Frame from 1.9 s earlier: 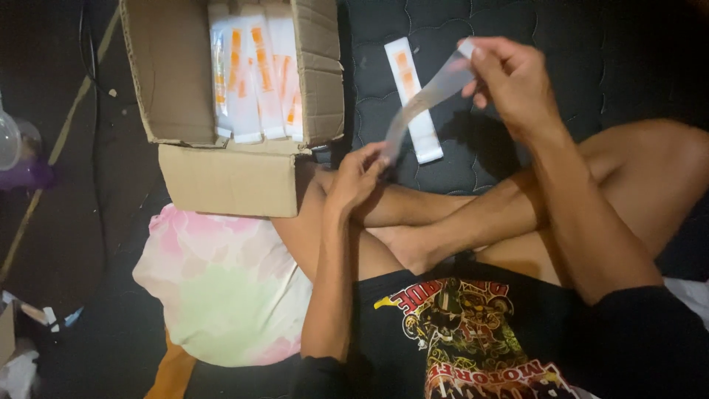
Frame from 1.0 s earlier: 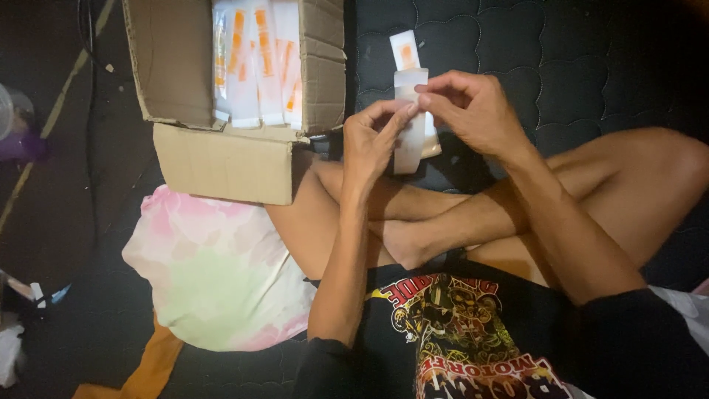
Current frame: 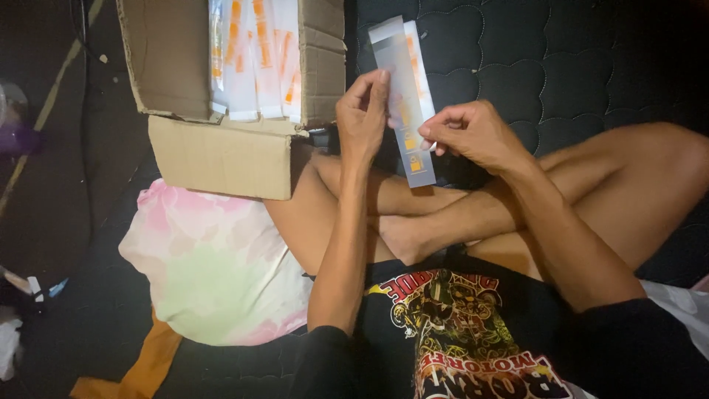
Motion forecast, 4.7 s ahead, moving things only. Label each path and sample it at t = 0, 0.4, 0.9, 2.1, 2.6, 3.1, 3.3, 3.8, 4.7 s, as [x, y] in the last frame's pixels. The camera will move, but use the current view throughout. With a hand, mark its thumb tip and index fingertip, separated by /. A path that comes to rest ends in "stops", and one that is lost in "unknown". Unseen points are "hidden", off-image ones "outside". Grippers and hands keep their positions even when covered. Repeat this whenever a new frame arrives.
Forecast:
translucent plastic sleeve with orange print: [403, 103] [405, 102] [404, 107] [448, 114] [415, 110] [412, 110] [405, 125] [426, 106] [426, 104]
left hand: [383, 77]/[395, 79] [387, 77]/[396, 73] [356, 88]/[362, 94] [400, 119]/[403, 116] [359, 115]/[362, 119] [392, 113]/[385, 89] [457, 100]/[451, 82] [378, 118]/[383, 121] [359, 117]/[368, 114]
right hand: [421, 128]/[419, 138] [424, 131]/[421, 136] [436, 106]/[418, 133] [406, 125]/[401, 102] [471, 81]/[464, 78] [477, 77]/[467, 74] [466, 91]/[454, 87] [504, 64]/[489, 60] [471, 74]/[454, 68]

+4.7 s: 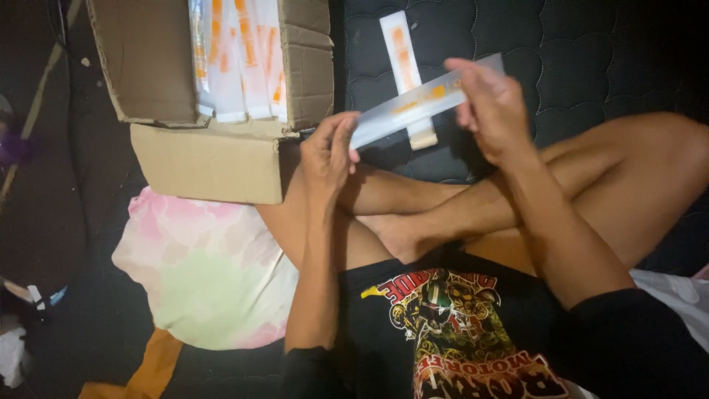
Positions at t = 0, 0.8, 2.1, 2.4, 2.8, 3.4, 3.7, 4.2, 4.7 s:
translucent plastic sleeve with orange print: [419, 104] [408, 106] [412, 106] [428, 107] [424, 101] [411, 109] [408, 123] [410, 125] [375, 109]
left hand: [350, 121]/[359, 116] [350, 126]/[352, 115] [379, 117]/[386, 124] [397, 128]/[407, 132] [400, 140]/[404, 137] [380, 112]/[373, 74] [404, 107]/[407, 109] [401, 106]/[403, 112] [339, 87]/[345, 86]
right hand: [465, 71]/[448, 64] [483, 66]/[476, 66] [487, 72]/[477, 58] [442, 89]/[439, 90] [465, 60]/[467, 70] [420, 117]/[413, 114] [413, 126]/[410, 121] [414, 127]/[409, 122] [422, 144]/[418, 142]

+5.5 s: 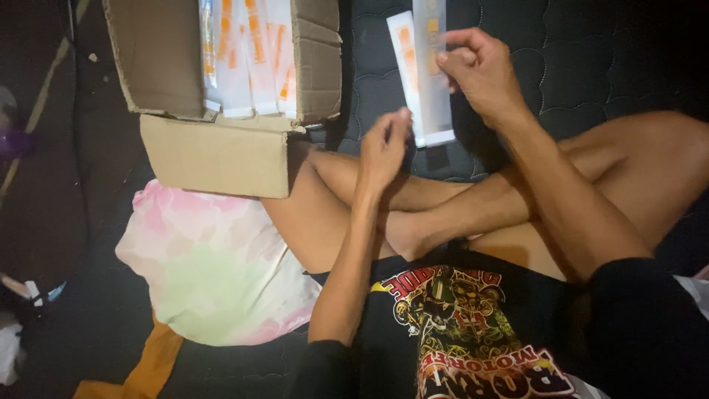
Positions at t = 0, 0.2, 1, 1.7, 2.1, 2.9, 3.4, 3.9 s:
translucent plastic sleeve with orange print: [433, 67] [422, 75] [414, 81] stops
translucent plastic sleeve with orange print: hidden hidden hidden hidden [290, 57] [438, 88] [423, 90] [425, 90]
left hand: [403, 113]/[414, 129] [397, 96]/[394, 83] [409, 91]/[398, 72] [296, 90]/[289, 81] [301, 112]/[301, 100] [383, 129]/[386, 121] [363, 102]/[364, 105] [357, 103]/[364, 98]
right hand: [438, 56]/[440, 45] [428, 74]/[428, 67] [426, 84]/[424, 78] [323, 107]/[332, 50] [322, 108]/[321, 55] [473, 51]/[462, 36] [484, 60]/[468, 62] [486, 60]/[472, 57]

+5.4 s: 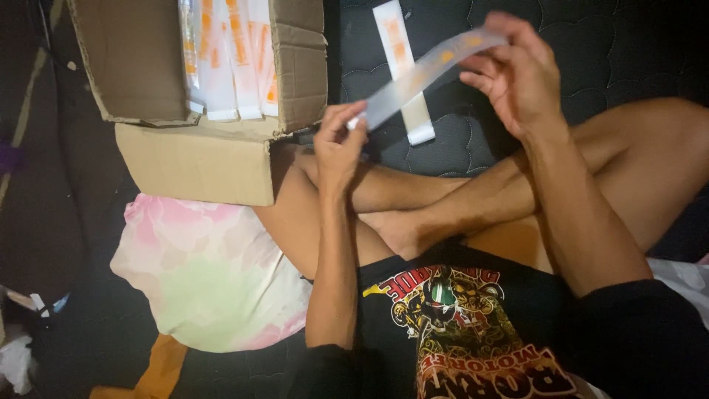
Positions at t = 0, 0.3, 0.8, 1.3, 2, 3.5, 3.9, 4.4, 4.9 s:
translucent plastic sleeve with orange print: [419, 75] [442, 80] [448, 91] [398, 114] [385, 130] [414, 121] [422, 96] [462, 88] [407, 107]
left hand: [362, 119]/[365, 104] [398, 141]/[402, 129] [380, 109]/[388, 87] [350, 86]/[372, 71] [326, 51]/[347, 43] [393, 135]/[396, 152] [350, 108]/[357, 104] [377, 109]/[387, 104] [343, 119]/[350, 118]
right hand: [493, 51]/[492, 20] [481, 15]/[478, 5] [437, 56]/[439, 49] [425, 78]/[403, 70] [401, 151]/[437, 162] [485, 55]/[485, 66] [512, 45]/[508, 61] [445, 106]/[434, 76] [484, 59]/[462, 59]

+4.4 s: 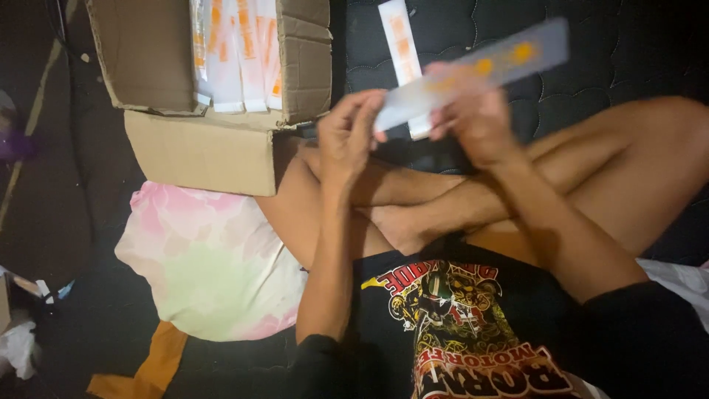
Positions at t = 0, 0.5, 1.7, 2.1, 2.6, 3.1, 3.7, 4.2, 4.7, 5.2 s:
translucent plastic sleeve with orange print: [460, 81] [405, 99] [414, 79] [390, 101] [415, 138] [425, 133] [452, 83] [443, 74] [483, 69] [425, 83]
left hand: [376, 100]/[386, 96] [343, 109]/[350, 109] [342, 115]/[352, 110] [340, 86]/[346, 69] [397, 96]/[403, 93] [408, 102]/[411, 121] [397, 119]/[405, 124] [343, 99]/[355, 112] [381, 101]/[390, 91] [338, 111]/[347, 108]
right hand: [443, 99]/[434, 71] [482, 53]/[461, 54] [482, 66]/[480, 55] [452, 98]/[439, 80] [414, 128]/[412, 114] [423, 94]/[421, 96] [519, 19]/[510, 26] [529, 30]/[523, 42] [431, 104]/[431, 94] [504, 40]/[473, 41]

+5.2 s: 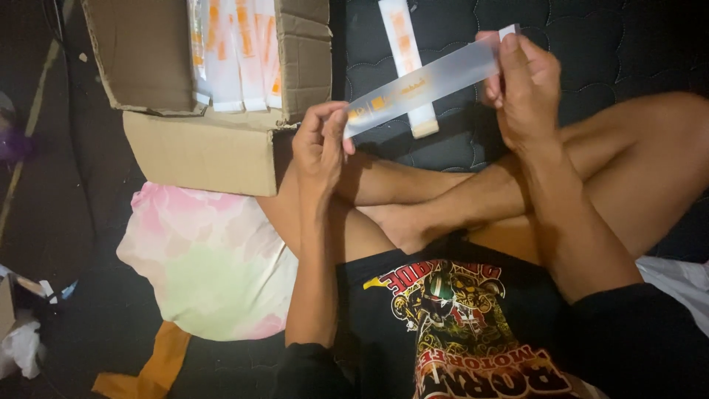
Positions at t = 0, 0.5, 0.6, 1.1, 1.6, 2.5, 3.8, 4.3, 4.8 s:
translucent plastic sleeve with orange print: [428, 82] [425, 83] [427, 83] [427, 89] [431, 66] [378, 94] [414, 101] [403, 99] [403, 95]
left hand: [338, 111]/[348, 108] [350, 121]/[345, 102] [350, 121]/[346, 103] [349, 129]/[349, 131] [417, 141]/[407, 129] [344, 98]/[348, 89] [350, 119]/[358, 105] [331, 118]/[348, 105] [340, 118]/[346, 101]
right hand: [509, 38]/[477, 39] [507, 35]/[481, 37] [509, 33]/[483, 38] [486, 62]/[494, 43] [426, 93]/[417, 85] [441, 101]/[444, 94] [463, 66]/[449, 63] [490, 46]/[475, 58] [493, 46]/[478, 57]

